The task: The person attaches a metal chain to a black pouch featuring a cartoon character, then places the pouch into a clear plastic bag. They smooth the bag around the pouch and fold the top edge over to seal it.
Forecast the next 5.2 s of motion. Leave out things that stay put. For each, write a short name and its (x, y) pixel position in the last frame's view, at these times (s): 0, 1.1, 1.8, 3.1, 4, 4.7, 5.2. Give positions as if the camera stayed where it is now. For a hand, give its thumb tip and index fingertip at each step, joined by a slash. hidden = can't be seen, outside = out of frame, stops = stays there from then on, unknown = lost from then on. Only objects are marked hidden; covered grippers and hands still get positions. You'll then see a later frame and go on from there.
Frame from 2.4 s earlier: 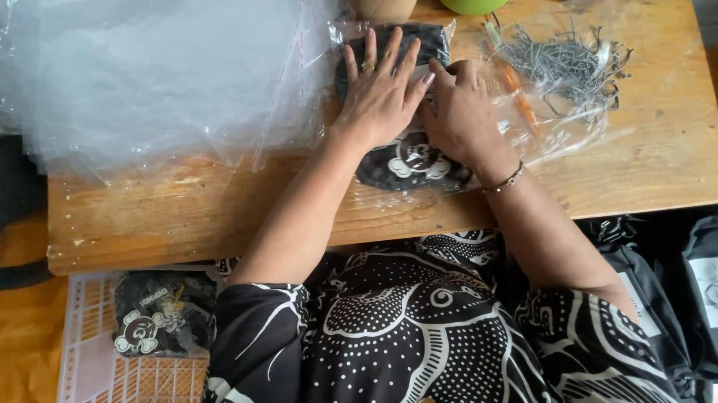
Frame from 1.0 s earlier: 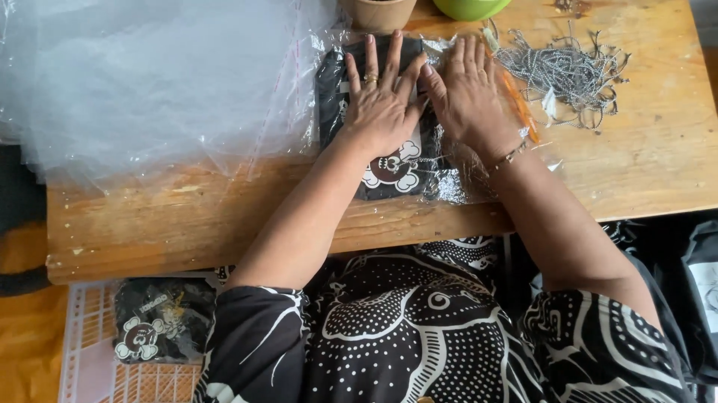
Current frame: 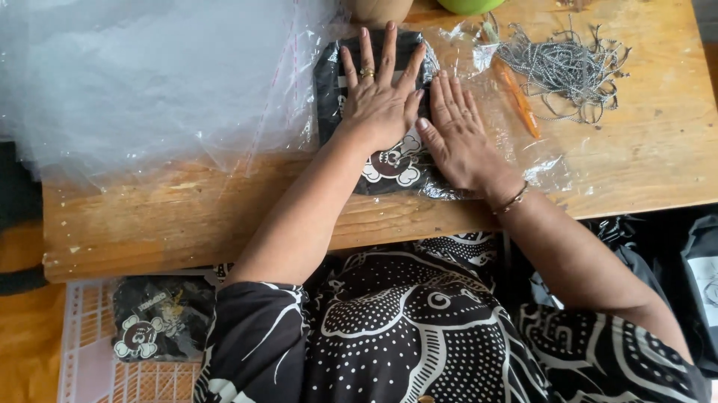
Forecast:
left hand: (422, 88)/(423, 40) (414, 89)/(408, 34) (415, 78)/(403, 38) (418, 75)/(406, 29) (427, 83)/(418, 36) stops
right hand: (422, 122)/(436, 78) (416, 85)/(443, 48) (416, 89)/(417, 85) (434, 64)/(460, 31) (425, 130)/(437, 83) (443, 46)/(439, 49) (414, 77)/(442, 43)

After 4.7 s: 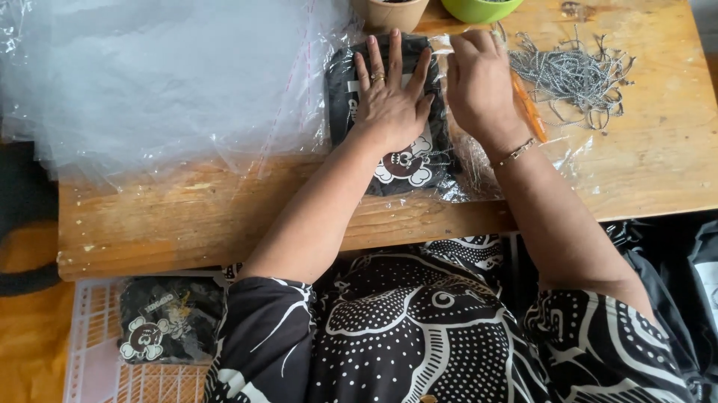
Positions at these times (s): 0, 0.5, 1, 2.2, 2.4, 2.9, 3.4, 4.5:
left hand: (435, 95)/(429, 45) (440, 84)/(427, 42) (432, 92)/(427, 45) (435, 97)/(434, 45) (436, 100)/(433, 45) (435, 93)/(429, 45) (427, 87)/(428, 43) (443, 50)/(438, 45)
right hand: (454, 52)/(450, 55) (426, 82)/(452, 50) (444, 103)/(469, 66) (461, 44)/(455, 39) (466, 54)/(457, 36) (427, 111)/(443, 68) (423, 110)/(439, 69) (417, 130)/(435, 69)

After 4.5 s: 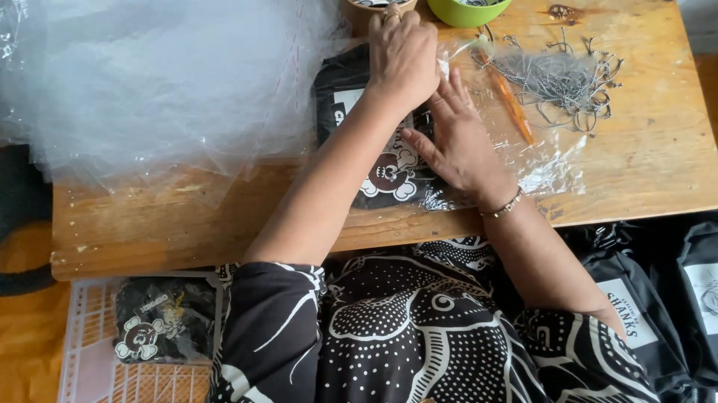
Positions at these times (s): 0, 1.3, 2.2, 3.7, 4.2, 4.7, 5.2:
black cartoon pouch in clear plastic bag: (378, 125) (412, 76) (403, 77) (413, 89) (406, 98) (420, 106) (429, 104)
left hand: (431, 54)/(426, 48) outside/(323, 19) outside/(307, 9) outside outside outside/(294, 8) (349, 35)/(344, 55)
right hand: (401, 132)/(420, 72) outside/(537, 3) outside/(544, 25) (528, 23)/(527, 8) outside/(518, 23) outside/(546, 32) outside/(544, 23)

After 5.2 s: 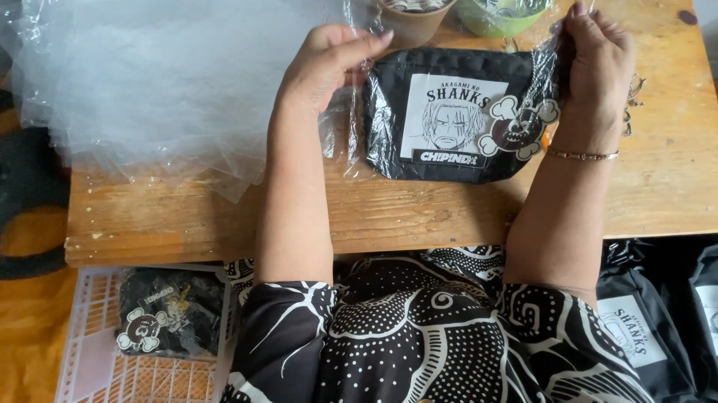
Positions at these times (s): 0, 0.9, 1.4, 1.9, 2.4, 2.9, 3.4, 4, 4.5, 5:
black cartoon pouch in clear plastic bag: (457, 113) (454, 108) (450, 101) (445, 109) (443, 111) (458, 105) (440, 98) (440, 98) (438, 96) (443, 92)
left hand: (388, 41)/(378, 60) (371, 23)/(355, 63) (369, 12)/(354, 26) (367, 2)/(361, 13) outside/(348, 14) (380, 16)/(368, 23) (354, 5)/(350, 22) outside stops
right hand: (571, 8)/(575, 41) outside/(572, 36) (590, 2)/(578, 33) (590, 2)/(576, 32) (566, 17)/(574, 29) (579, 5)/(591, 37) (549, 35)/(560, 38) (563, 47)/(543, 27) (521, 76)/(542, 44) (561, 27)/(562, 17)

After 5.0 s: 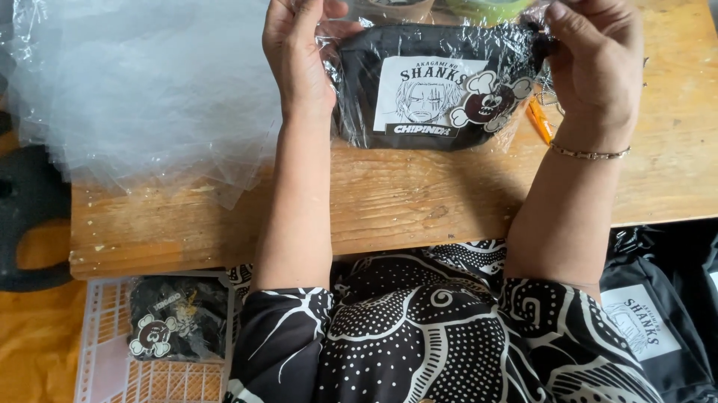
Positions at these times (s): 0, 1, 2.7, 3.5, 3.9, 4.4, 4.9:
black cartoon pouch in clear plastic bag: (430, 86) (430, 98) (474, 122) (468, 90) (452, 99) (444, 102) (440, 105)
left hand: outside (327, 0)/(325, 3) (326, 11)/(365, 19) (396, 60)/(387, 24) (361, 26)/(344, 35) (331, 63)/(346, 29) (341, 57)/(350, 37)
right hand: (549, 11)/outside (511, 75)/(531, 40) (568, 58)/(573, 40) (549, 14)/(555, 6) (518, 31)/(534, 35) (510, 29)/(524, 30) (505, 33)/(514, 31)

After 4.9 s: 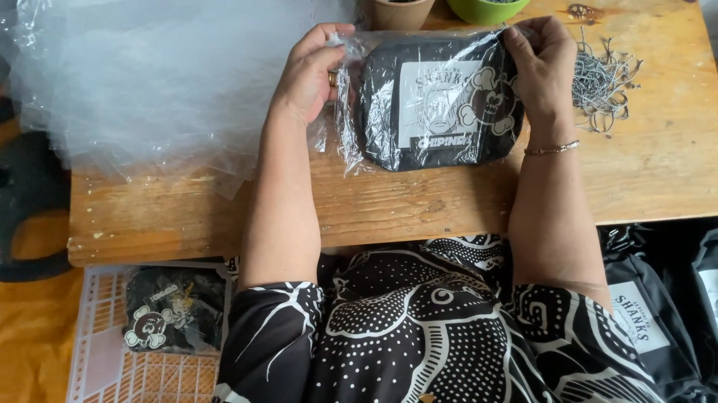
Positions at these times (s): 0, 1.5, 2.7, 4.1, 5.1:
black cartoon pouch in clear plastic bag: (440, 102) (431, 109) (429, 111) stops
left hand: (343, 51)/(353, 32) (332, 48)/(323, 55) (332, 49)/(339, 44) (379, 62)/(326, 30) (330, 49)/(337, 40)
right hand: (505, 33)/(514, 31) (493, 46)/(497, 48) (493, 42)/(504, 52) (485, 70)/(497, 71) (400, 106)/(427, 51)

